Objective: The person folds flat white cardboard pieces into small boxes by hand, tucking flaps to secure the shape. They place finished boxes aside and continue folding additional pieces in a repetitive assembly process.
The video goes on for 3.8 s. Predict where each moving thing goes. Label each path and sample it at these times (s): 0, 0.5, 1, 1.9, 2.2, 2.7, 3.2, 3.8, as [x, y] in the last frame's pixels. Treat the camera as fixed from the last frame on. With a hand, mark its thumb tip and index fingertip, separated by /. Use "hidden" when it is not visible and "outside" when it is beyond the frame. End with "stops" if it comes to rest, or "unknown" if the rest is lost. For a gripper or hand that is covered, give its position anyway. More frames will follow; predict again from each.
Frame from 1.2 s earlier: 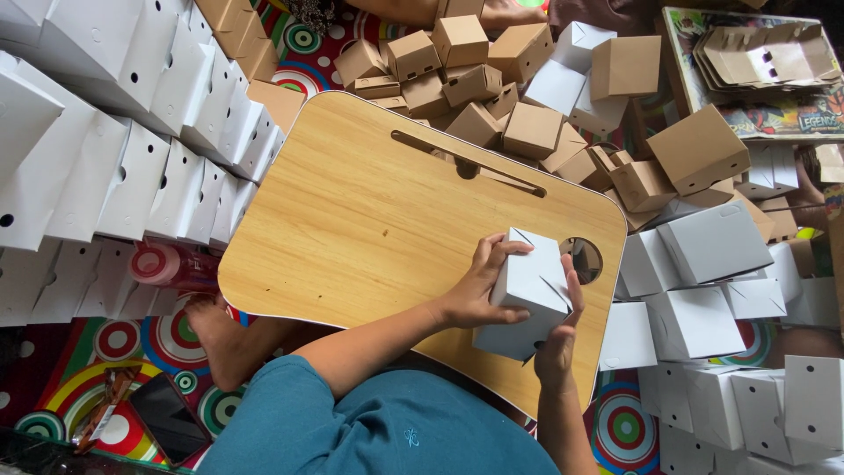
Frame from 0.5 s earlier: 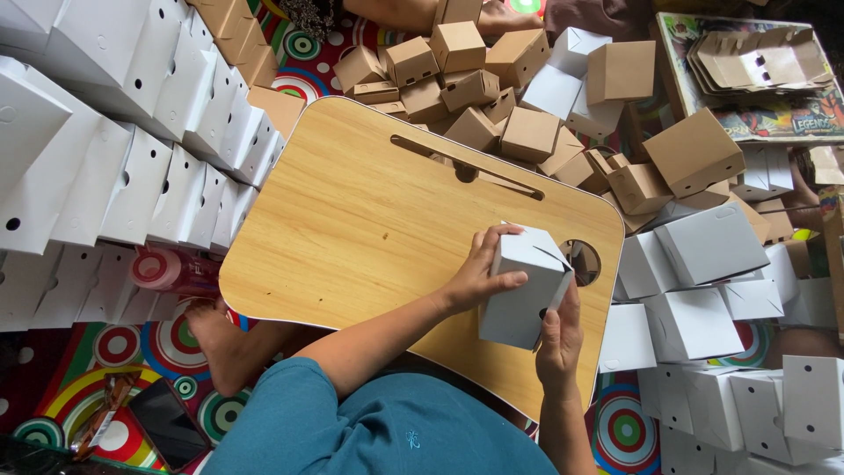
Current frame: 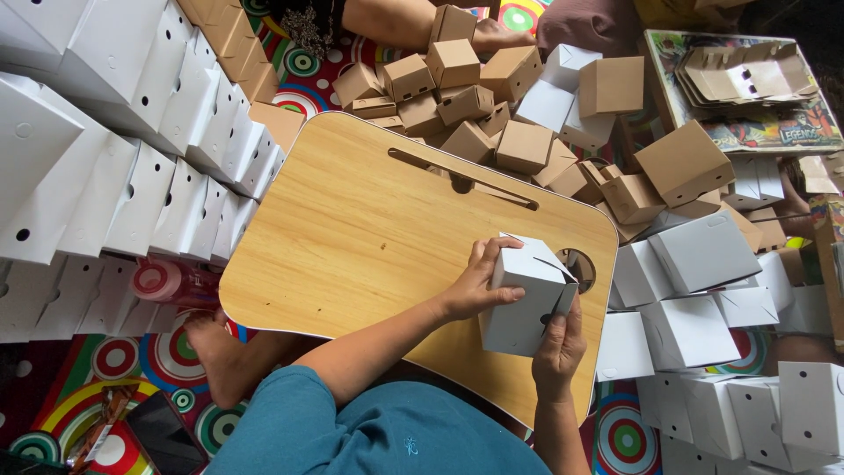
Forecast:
white cardboard box: [527, 296] [529, 293] [530, 297] [533, 304] [531, 303] [544, 319] [748, 293] [751, 269]
wooden lap desk: [414, 260] [414, 260] [414, 260] [414, 260] [414, 260] [414, 260] [414, 260] [425, 219]
left hand: [519, 292]/[519, 247] [519, 312]/[502, 232] [512, 309]/[507, 239] [513, 347]/[518, 272] [513, 341]/[524, 277] [500, 329]/[533, 308] [395, 370]/[439, 313] [367, 291]/[421, 260]
right hand: [561, 317]/[571, 284] [559, 317]/[570, 284] [557, 338]/[562, 309] [514, 344]/[585, 312] [535, 340]/[570, 318] [547, 357]/[581, 322] [664, 337]/[659, 326] [558, 381]/[584, 369]

